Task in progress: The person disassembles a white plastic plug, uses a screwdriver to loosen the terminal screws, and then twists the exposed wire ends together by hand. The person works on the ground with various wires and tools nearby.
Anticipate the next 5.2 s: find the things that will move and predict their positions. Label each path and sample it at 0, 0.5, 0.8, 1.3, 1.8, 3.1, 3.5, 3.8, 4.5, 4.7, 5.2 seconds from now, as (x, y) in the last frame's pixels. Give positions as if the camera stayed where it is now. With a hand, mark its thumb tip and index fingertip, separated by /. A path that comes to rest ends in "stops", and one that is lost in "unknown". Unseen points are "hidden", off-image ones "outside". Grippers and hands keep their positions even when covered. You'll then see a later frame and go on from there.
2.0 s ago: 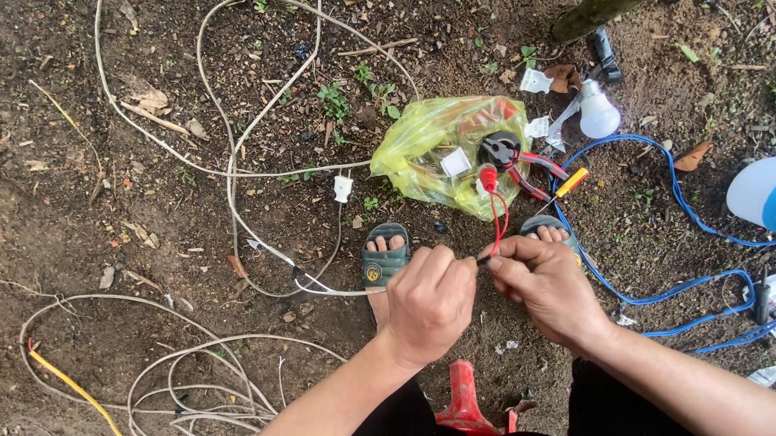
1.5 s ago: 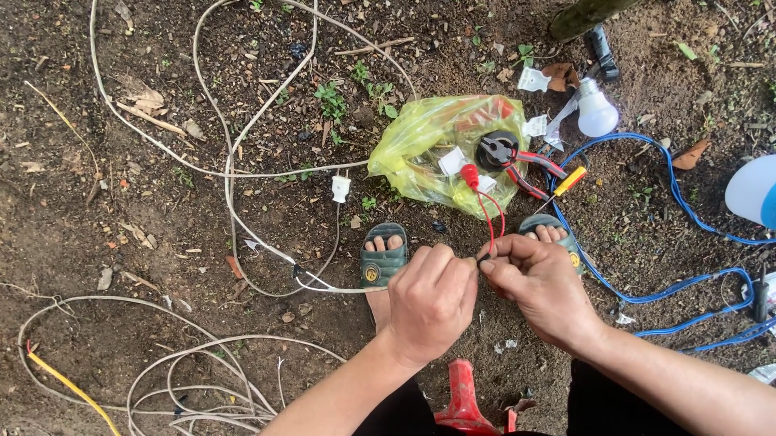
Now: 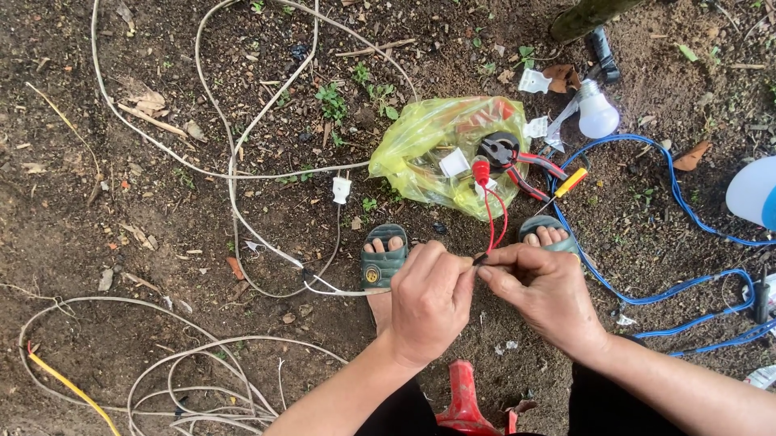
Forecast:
small red lamp socket with red wires: (481, 171) (483, 170) (466, 167) (477, 181) (480, 168) (494, 172) (480, 160) (486, 194) (489, 177) (471, 174) (477, 207)
left hand: (471, 260)/(464, 273) (471, 254)/(463, 272) (474, 257)/(467, 276) (462, 259)/(462, 267) (470, 251)/(470, 263) (475, 249)/(481, 260) (478, 272)/(479, 270) (469, 259)/(466, 261) (465, 254)/(465, 262) (462, 254)/(467, 260) (468, 267)/(473, 271)
right hand: (483, 273)/(484, 264) (483, 272)/(484, 263) (486, 270)/(488, 272) (482, 262)/(477, 250) (483, 255)/(481, 250) (493, 252)/(492, 254) (489, 256)/(487, 255) (483, 257)/(476, 247) (492, 252)/(492, 237) (488, 251)/(485, 247) (486, 259)/(490, 257)

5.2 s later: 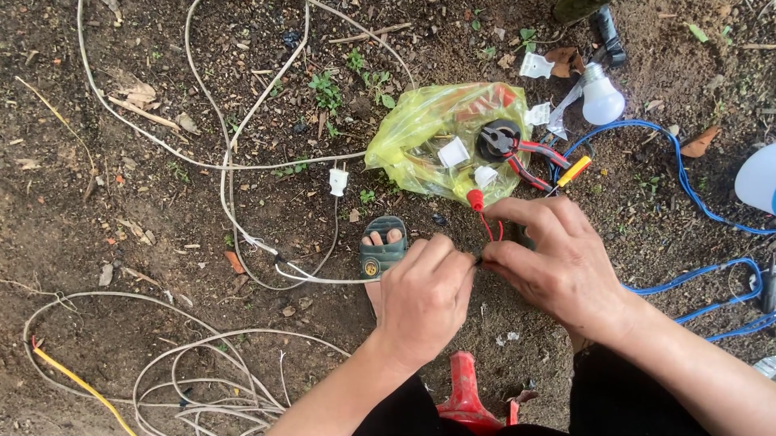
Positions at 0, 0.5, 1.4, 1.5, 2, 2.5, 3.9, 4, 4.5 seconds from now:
small red lamp socket with red wires: (475, 200) (502, 218) (480, 173) (468, 167) (470, 174) (509, 200) (531, 210) (531, 210) (538, 232)
long white electrical cable: (223, 196) (241, 199) stops
piece of black electrical tape: (478, 260) (474, 262) (486, 253) (487, 255) (478, 256) (486, 261) (481, 283) (480, 280) (482, 276)
left hand: (466, 262)/(471, 265) (466, 268)/(469, 268) (477, 261)/(477, 260) (479, 264)/(479, 263) (472, 263)/(468, 265) (480, 267)/(469, 269) (472, 271)/(482, 271) (470, 268)/(482, 270) (461, 275)/(465, 281)
right hand: (484, 253)/(489, 251) (478, 264)/(484, 261) (490, 258)/(483, 256) (491, 257)/(483, 256) (489, 256)/(485, 242) (485, 270)/(483, 262) (483, 276)/(494, 272) (486, 274)/(491, 271) (487, 284)/(486, 279)

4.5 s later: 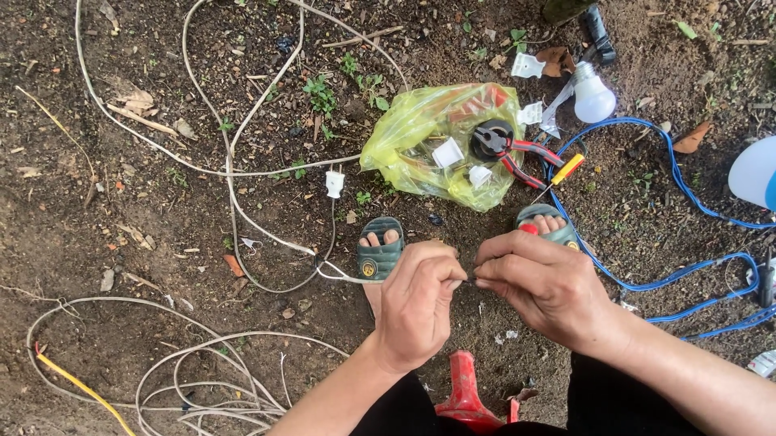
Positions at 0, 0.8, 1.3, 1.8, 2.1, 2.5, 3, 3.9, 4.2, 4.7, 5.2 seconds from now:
small red lamp socket with red wires: (529, 229) (511, 222) (500, 219) (518, 305) (535, 247) (518, 214) (479, 185) (494, 181) (481, 199) (513, 182) (518, 172)
piece of black electrical tape: (476, 274) (478, 269) (482, 274) (485, 279) (487, 283) (487, 273) (486, 260) hidden hidden (469, 271) (462, 266)
left hand: (453, 272)/(458, 278) (467, 277)/(463, 271) (473, 283)/(465, 287) (483, 285)/(480, 297) (475, 285)/(485, 287) (478, 276)/(482, 278) (472, 264)/(466, 271) (479, 267)/(479, 273) (469, 265)/(472, 273) (464, 272)/(473, 257) (457, 266)/(453, 241)
right hand: (480, 281)/(478, 277) (478, 280)/(480, 268) (477, 282)/(482, 283) (490, 265)/(488, 266) (497, 280)/(487, 282) (495, 285)/(486, 264) (491, 271)/(493, 260) (475, 278)/(490, 288) (472, 268)/(483, 283) (473, 264)/(497, 261) (474, 260)/(496, 258)

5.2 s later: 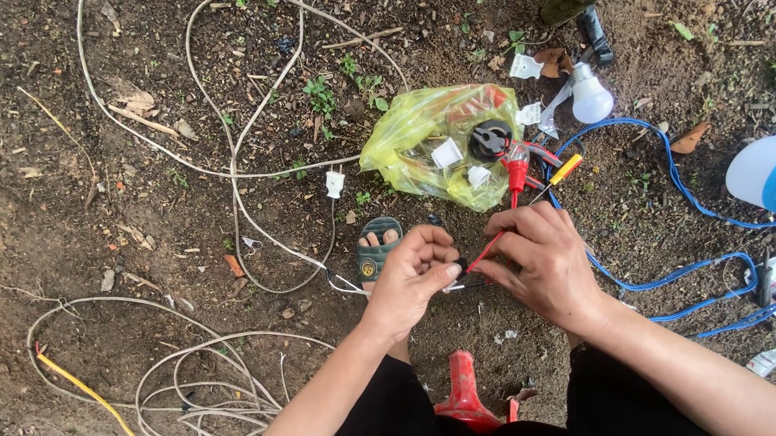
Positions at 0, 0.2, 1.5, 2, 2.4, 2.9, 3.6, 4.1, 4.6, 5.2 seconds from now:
small red lamp socket with red wires: (517, 173) (517, 178) (505, 231) (503, 222) (501, 215) (519, 212) (546, 206) (520, 214) (544, 238) (525, 233)
piece of black electrical tape: (461, 266) (451, 259) hidden (459, 268) (461, 278) (475, 281) (467, 279) (461, 278) (456, 261) (469, 269)
left hand: (455, 266)/(452, 241) (447, 257)/(440, 223) (452, 267)/(470, 271) (448, 276)/(445, 220) (455, 274)/(453, 233) (461, 281)/(453, 231) (448, 276)/(462, 245) (454, 274)/(462, 274) (438, 254)/(451, 255) (452, 260)/(467, 259)
right hand: (473, 260)/(494, 258) (472, 260)/(491, 255) (463, 269)/(453, 267) (467, 267)/(456, 258) (475, 290)/(465, 291) (484, 277)/(471, 275) (471, 273)/(469, 267) (465, 279)/(465, 272) (472, 272)/(476, 275) (465, 276)/(465, 271)

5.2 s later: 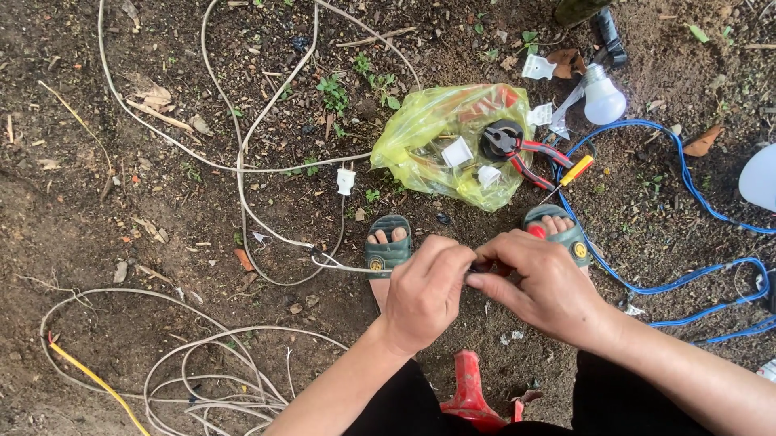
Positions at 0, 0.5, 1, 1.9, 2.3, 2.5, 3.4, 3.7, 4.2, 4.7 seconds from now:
small red lamp socket with red wires: (536, 231) (525, 253) (516, 272) (529, 214) (546, 213) (489, 273) (556, 258) (486, 297) (511, 280) (525, 282)
long white electrical cable: (241, 196) (260, 193) (261, 194) (259, 193) (252, 189) (252, 187) (241, 187) (241, 186) (257, 186) (264, 187)
piece of black electrical tape: (479, 266) (489, 242) (494, 235) (490, 266) (493, 281) (487, 282) (456, 245) (478, 247) (503, 239) (516, 239)
left hand: (462, 257)/(477, 256) (481, 261)/(485, 262) (482, 264)/(487, 265) (478, 265)/(484, 268) (482, 271)/(473, 274) (479, 276)/(471, 277) (437, 243)/(442, 262) (468, 258)/(478, 251) (480, 261)/(482, 256) (488, 270)/(492, 267)
right hand: (474, 273)/(474, 268) (494, 235)/(487, 245) (499, 223)/(492, 232) (511, 273)/(491, 272) (505, 272)/(487, 251) (493, 277)/(495, 276) (464, 299)/(477, 296) (475, 263)/(476, 276) (500, 236)/(483, 241) (515, 232)/(499, 238)

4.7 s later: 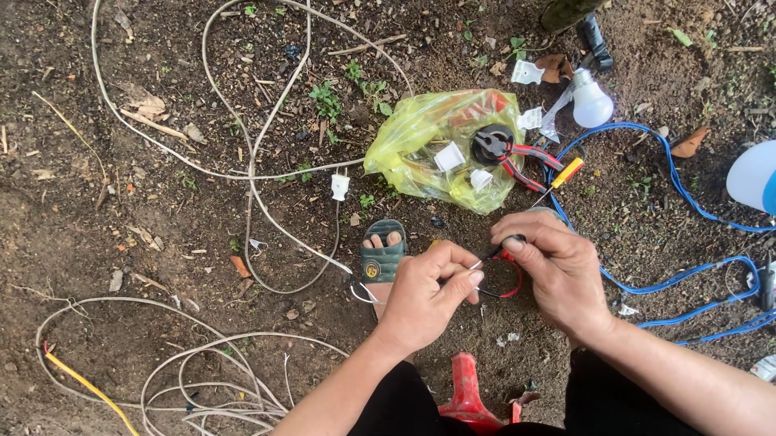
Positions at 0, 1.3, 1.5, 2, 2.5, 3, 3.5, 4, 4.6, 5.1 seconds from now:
small red lamp socket with red wires: (517, 286) (514, 232) (503, 223) (499, 221) (490, 202) (495, 191) (481, 195) (477, 201) (473, 217) (481, 209)
long white electrical cable: (257, 196) (257, 195) (251, 195) (239, 196) stops
piece of black electrical tape: (507, 243) (528, 233) (480, 253) (482, 277) (486, 273) (493, 274) (488, 279) (484, 283) (475, 291) (476, 286)
left hand: (480, 274)/(484, 272) (488, 276)/(490, 281) (463, 276)/(469, 274) (472, 273)/(476, 266) (466, 267)/(468, 269) (479, 285)/(476, 273) (474, 282)/(473, 277) (473, 287)/(469, 278) (450, 290)/(452, 306) (463, 287)/(463, 282)
right hand: (506, 237)/(491, 242) (528, 231)/(518, 231) (543, 247)/(535, 239) (504, 271)/(504, 290) (494, 291)/(492, 287) (493, 284)/(486, 277) (488, 291)/(486, 280) (479, 295)/(480, 284) (469, 301)/(471, 295) (475, 296)/(475, 290)

